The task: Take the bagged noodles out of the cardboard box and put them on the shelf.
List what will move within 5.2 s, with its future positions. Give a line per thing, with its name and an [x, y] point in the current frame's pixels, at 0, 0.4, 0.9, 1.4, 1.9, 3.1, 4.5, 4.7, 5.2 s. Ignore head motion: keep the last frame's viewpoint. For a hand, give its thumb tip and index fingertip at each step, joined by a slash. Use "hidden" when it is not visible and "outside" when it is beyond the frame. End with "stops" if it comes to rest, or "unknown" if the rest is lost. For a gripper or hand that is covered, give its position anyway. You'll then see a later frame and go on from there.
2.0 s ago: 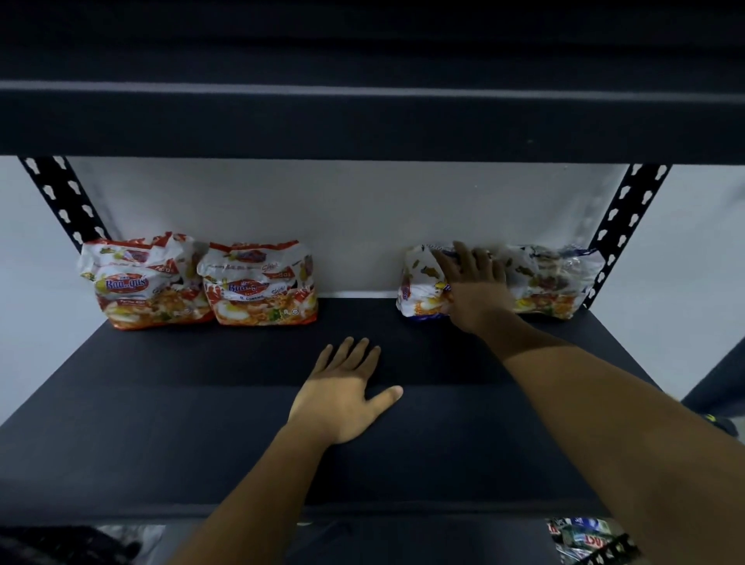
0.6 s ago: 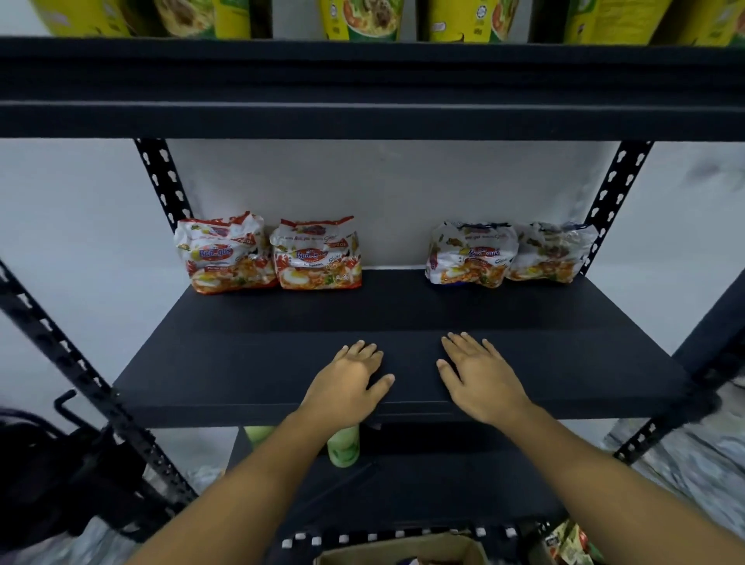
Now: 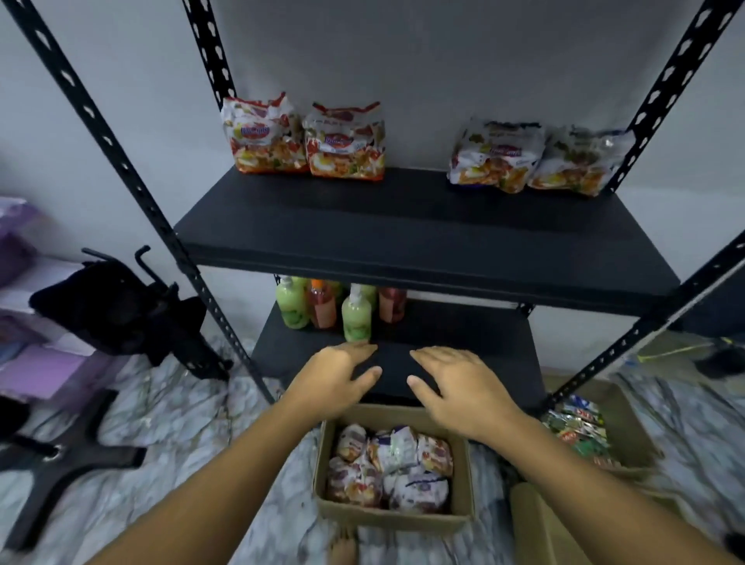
red and white noodle bag: [363, 482] [363, 482] [363, 482] [363, 482] [363, 485] [369, 466] [360, 457] [368, 460] [367, 464]
blue and white noodle bag: [396, 450] [396, 450] [396, 450] [396, 450] [384, 456] [411, 465] [401, 472] stops
left hand: [379, 366]/[374, 339] [356, 488]/[349, 469] [344, 488]/[338, 477] [359, 482]/[353, 451] [355, 491]/[357, 460] [368, 479]/[357, 447] [369, 456]/[357, 436] [372, 468]/[368, 439] [376, 496]/[376, 453]
right hand: [411, 373]/[411, 344] [401, 489]/[407, 462] [387, 487]/[398, 468] [383, 466]/[387, 445] [386, 470]/[382, 434] [403, 471]/[411, 443] [405, 478]/[402, 454] [403, 481]/[398, 453] [400, 483]/[391, 453]

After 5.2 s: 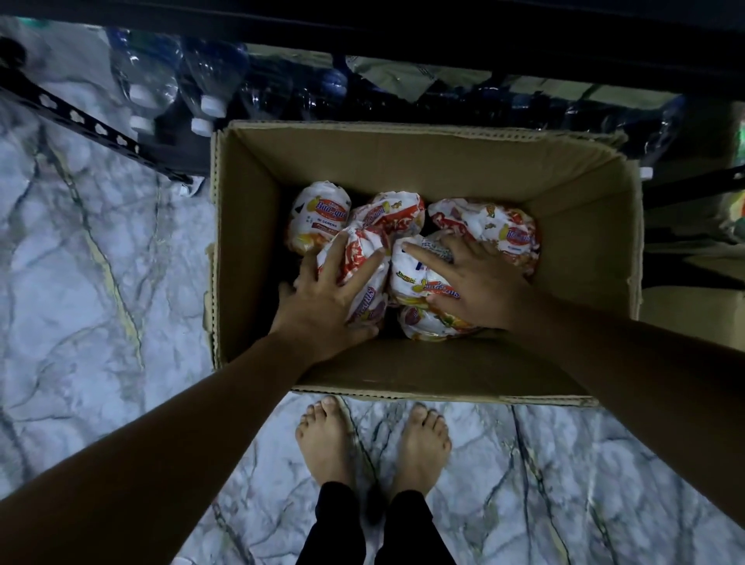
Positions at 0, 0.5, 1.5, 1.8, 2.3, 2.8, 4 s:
left hand: [381, 328]/[377, 247] [378, 291]/[377, 229] unknown

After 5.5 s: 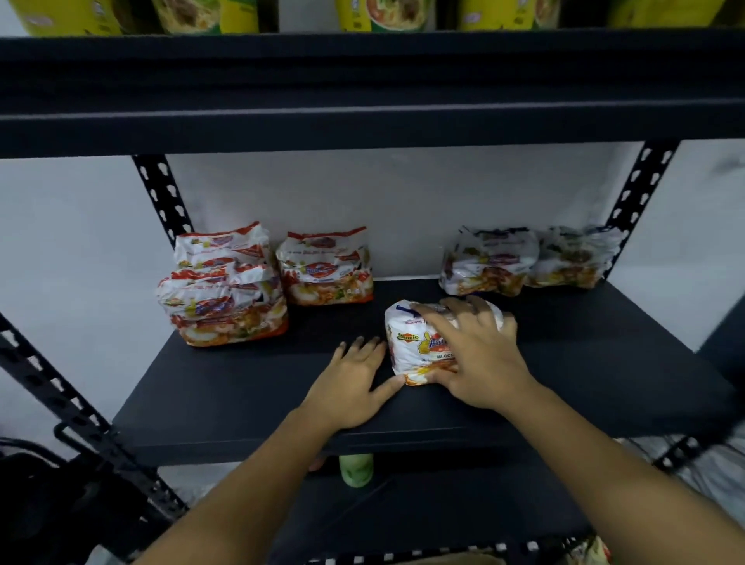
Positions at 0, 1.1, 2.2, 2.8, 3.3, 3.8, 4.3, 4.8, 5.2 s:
blue and white noodle bag: [440, 340] [579, 297] [585, 283] [585, 283] [585, 283] [585, 283] hidden hidden hidden
left hand: [403, 376]/[386, 337] [511, 359]/[484, 323] [494, 347]/[476, 321] [417, 396]/[395, 363] [422, 478]/[409, 437] outside outside outside outside
right hand: [423, 376]/[419, 299] [590, 328]/[583, 264] [521, 342]/[526, 309] [450, 394]/[457, 358] [473, 483]/[460, 434] outside outside outside outside

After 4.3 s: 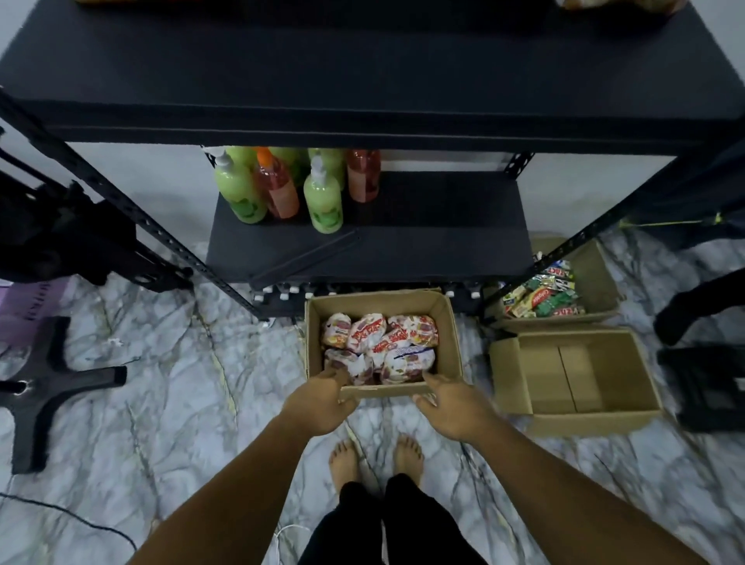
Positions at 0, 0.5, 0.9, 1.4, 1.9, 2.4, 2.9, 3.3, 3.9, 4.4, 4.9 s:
red and white noodle bag: [390, 343] [390, 343] [390, 343] [394, 345] [387, 344] [366, 339] [365, 334] [366, 331] [368, 332] [361, 326] [325, 292]
blue and white noodle bag: [409, 362] [409, 362] [409, 362] [397, 366] [398, 365] [389, 355] [389, 354] [386, 353] [391, 354] [409, 338] [434, 325]
left hand: [355, 397]/[348, 375] [377, 360]/[370, 352] [391, 349]/[389, 339] [394, 347]/[392, 334] [378, 343]/[380, 339] [359, 333]/[357, 319] [385, 341]/[369, 320] [377, 349]/[373, 315] [375, 346]/[377, 317] [368, 347]/[368, 308] [329, 328]/[347, 263]
right hand: [414, 392]/[424, 367] [407, 364]/[415, 351] [404, 369]/[404, 347] [407, 372]/[401, 351] [408, 372]/[404, 352] [394, 363]/[394, 346] [391, 373]/[386, 342] [386, 376]/[383, 343] [394, 372]/[389, 344] [415, 366]/[412, 320] [433, 355]/[419, 274]

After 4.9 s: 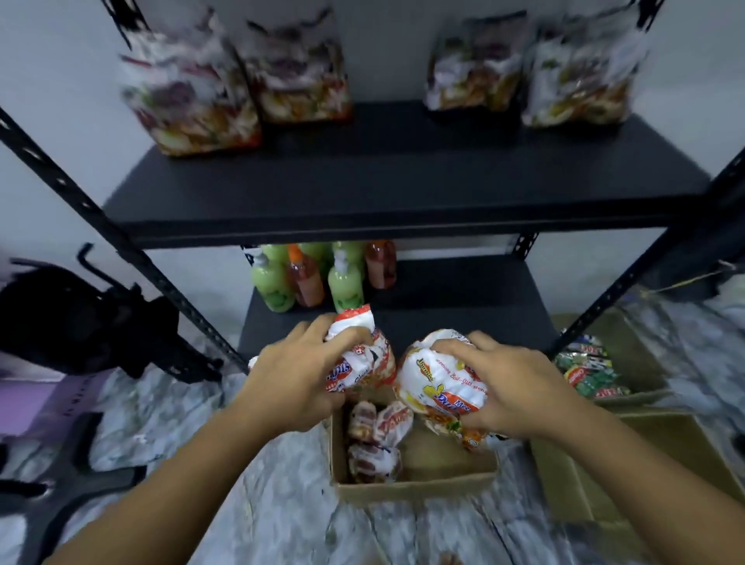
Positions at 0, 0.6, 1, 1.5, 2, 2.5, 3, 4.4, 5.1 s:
red and white noodle bag: [347, 359] [347, 197] [323, 131] [320, 137] [312, 127] [311, 129] [301, 108] [303, 101] [303, 101]
blue and white noodle bag: [448, 387] [517, 210] [485, 135] [464, 125] [474, 121] [470, 117] [465, 101] [466, 102] [472, 91]
left hand: [351, 399]/[366, 335] [344, 230]/[380, 135] [323, 158]/[364, 76] [314, 153]/[362, 105] [375, 155]/[365, 92] [364, 152]/[354, 99] [351, 130]/[341, 75] [402, 155]/[398, 132] [402, 157]/[398, 134]
right hand: [454, 424]/[433, 342] [534, 247]/[474, 150] [497, 163]/[441, 78] [474, 143]/[435, 57] [445, 186]/[450, 88] [444, 174]/[452, 92] [441, 156]/[450, 83] [448, 153]/[458, 84] [453, 138]/[466, 65]

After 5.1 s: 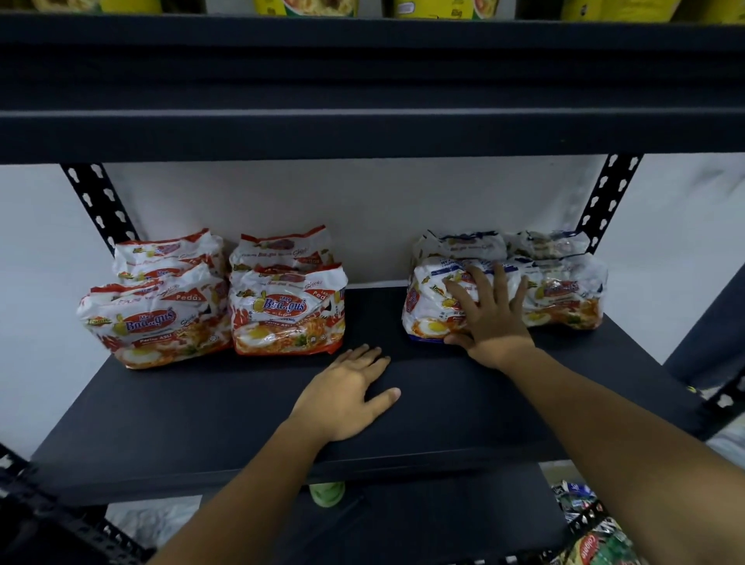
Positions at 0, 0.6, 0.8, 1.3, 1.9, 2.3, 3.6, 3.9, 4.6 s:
left hand: [397, 387]/[390, 349] [397, 387]/[388, 350] [394, 386]/[384, 352] [384, 409]/[375, 376] outside/[388, 497] outside outside outside outside
right hand: [444, 345]/[451, 281] [429, 375]/[444, 321] [416, 405]/[424, 364] [419, 409]/[423, 372] outside/[443, 501] outside outside outside outside

